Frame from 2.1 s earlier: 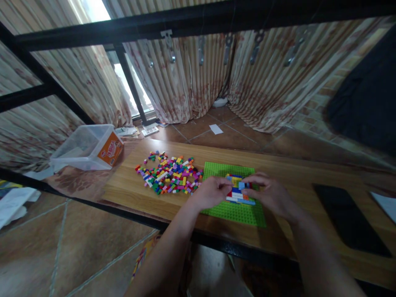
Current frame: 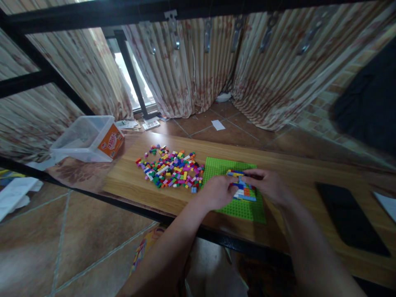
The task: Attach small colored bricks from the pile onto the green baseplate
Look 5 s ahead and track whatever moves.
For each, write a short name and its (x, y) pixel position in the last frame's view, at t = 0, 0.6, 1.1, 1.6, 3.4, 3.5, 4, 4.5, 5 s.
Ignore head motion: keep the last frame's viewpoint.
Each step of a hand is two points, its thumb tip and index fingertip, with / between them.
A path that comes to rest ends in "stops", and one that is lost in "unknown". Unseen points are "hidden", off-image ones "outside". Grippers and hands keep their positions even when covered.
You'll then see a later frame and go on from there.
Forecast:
dark blue brick: hidden hidden hidden hidden hidden hidden (181, 157) (234, 166) (249, 172)
left hand: (236, 188)/(242, 191) (232, 183)/(238, 182) (183, 170)/(189, 171) (191, 193)/(195, 193) (173, 163)/(176, 158) (175, 162)/(175, 157) (182, 159)/(182, 158) (235, 168)/(233, 165) (223, 167)/(226, 165)
right hand: (241, 178)/(241, 174) (243, 175)/(242, 175) (259, 165)/(257, 168) (254, 166)/(252, 168) (251, 169)/(249, 170) (251, 169)/(249, 170) (251, 168)/(249, 169) (236, 170)/(232, 166) (254, 173)/(251, 171)

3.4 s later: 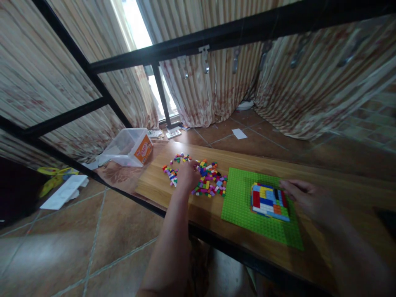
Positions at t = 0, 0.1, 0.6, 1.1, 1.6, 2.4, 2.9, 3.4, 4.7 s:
dark blue brick: hidden hidden (204, 166) (261, 178) (280, 186) (274, 187) (274, 188) (274, 187) (276, 189)
left hand: (197, 171)/(199, 166) (198, 170)/(198, 165) (206, 167)/(205, 166) (263, 181)/(261, 178) (248, 178)/(252, 176) (256, 187)/(260, 182) (255, 188)/(262, 183) (255, 187)/(261, 184) (201, 175)/(203, 173)
right hand: (282, 183)/(279, 183) (281, 183)/(279, 184) (281, 181)/(279, 183) (265, 183)/(259, 179) (286, 187)/(282, 185) (278, 188)/(273, 187) (279, 189)/(273, 188) (277, 189)/(272, 187) (289, 183)/(286, 184)

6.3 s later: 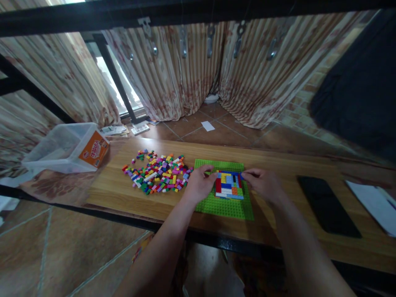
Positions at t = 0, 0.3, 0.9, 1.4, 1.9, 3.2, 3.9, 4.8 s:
small yellow brick: hidden hidden hidden hidden hidden (203, 167) (238, 174) (229, 181)
left hand: (215, 173)/(215, 169) (218, 176)/(217, 170) (219, 178)/(219, 172) (181, 169)/(187, 169) (174, 181)/(176, 179) (198, 170)/(201, 170) (214, 175)/(218, 172) (212, 178)/(215, 175)
right hand: (242, 174)/(240, 175) (239, 174)/(239, 175) (235, 176)/(236, 174) (239, 175)/(239, 175) (241, 173)/(241, 173) (240, 164)/(236, 165) (242, 174)/(240, 175) (241, 176)/(240, 177)

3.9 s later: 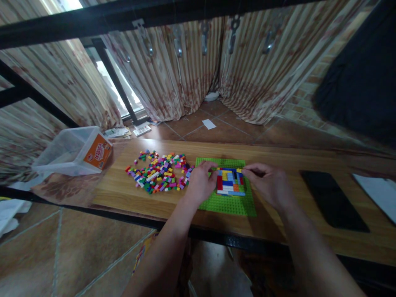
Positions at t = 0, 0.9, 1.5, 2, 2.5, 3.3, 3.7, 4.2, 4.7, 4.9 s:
small yellow brick: (239, 171) (231, 178) (231, 178) (231, 178) (231, 178) (231, 178) (231, 178) (231, 178) hidden hidden
light blue square brick: hidden hidden hidden hidden hidden (191, 176) (191, 174) (210, 166) (239, 173) (238, 173)
left hand: (215, 172)/(219, 169) (213, 175)/(216, 172) (217, 179)/(219, 173) (217, 180)/(219, 177) (167, 167)/(166, 165) unknown
right hand: (243, 170)/(241, 171) (242, 172)/(242, 174) (234, 172)/(236, 170) (233, 173)/(236, 173) (238, 170)/(238, 172) (243, 169)/(243, 169) (243, 168)/(242, 169) (245, 164)/(242, 165) stops

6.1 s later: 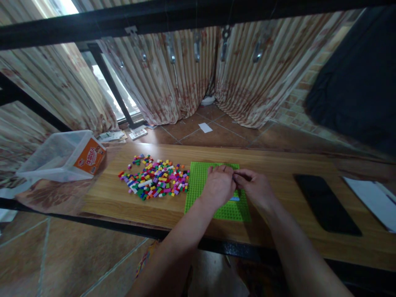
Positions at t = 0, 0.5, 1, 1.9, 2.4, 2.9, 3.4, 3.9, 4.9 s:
left hand: (232, 179)/(233, 178) (230, 179)/(231, 178) (223, 178)/(231, 172) (219, 178)/(226, 173) (219, 179)/(225, 176) (214, 177)/(222, 167) (202, 172)/(209, 164) (178, 167)/(185, 163) (167, 194)/(169, 193)
right hand: (233, 175)/(230, 175) (234, 179)/(228, 174) (235, 179)/(230, 177) (232, 179)/(230, 176) (231, 180)/(229, 175) (231, 173)/(230, 172) (227, 174)/(227, 174) (245, 167)/(241, 169) (238, 169)/(237, 169)

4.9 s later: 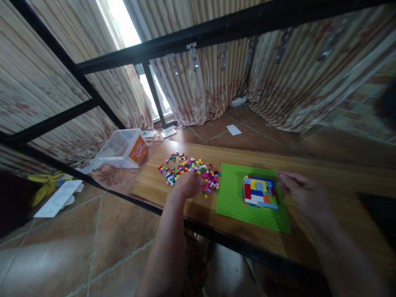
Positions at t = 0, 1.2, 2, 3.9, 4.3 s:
pink brick: hidden (248, 179) (272, 188) (280, 191) (280, 191)
left hand: (199, 189)/(202, 188) (243, 180)/(244, 181) (246, 180)/(248, 176) (200, 187)/(205, 186) (201, 179)/(206, 178)
right hand: (280, 175)/(277, 175) (259, 181)/(254, 176) (273, 188)/(272, 186) (279, 174)/(282, 177) (280, 175)/(283, 178)

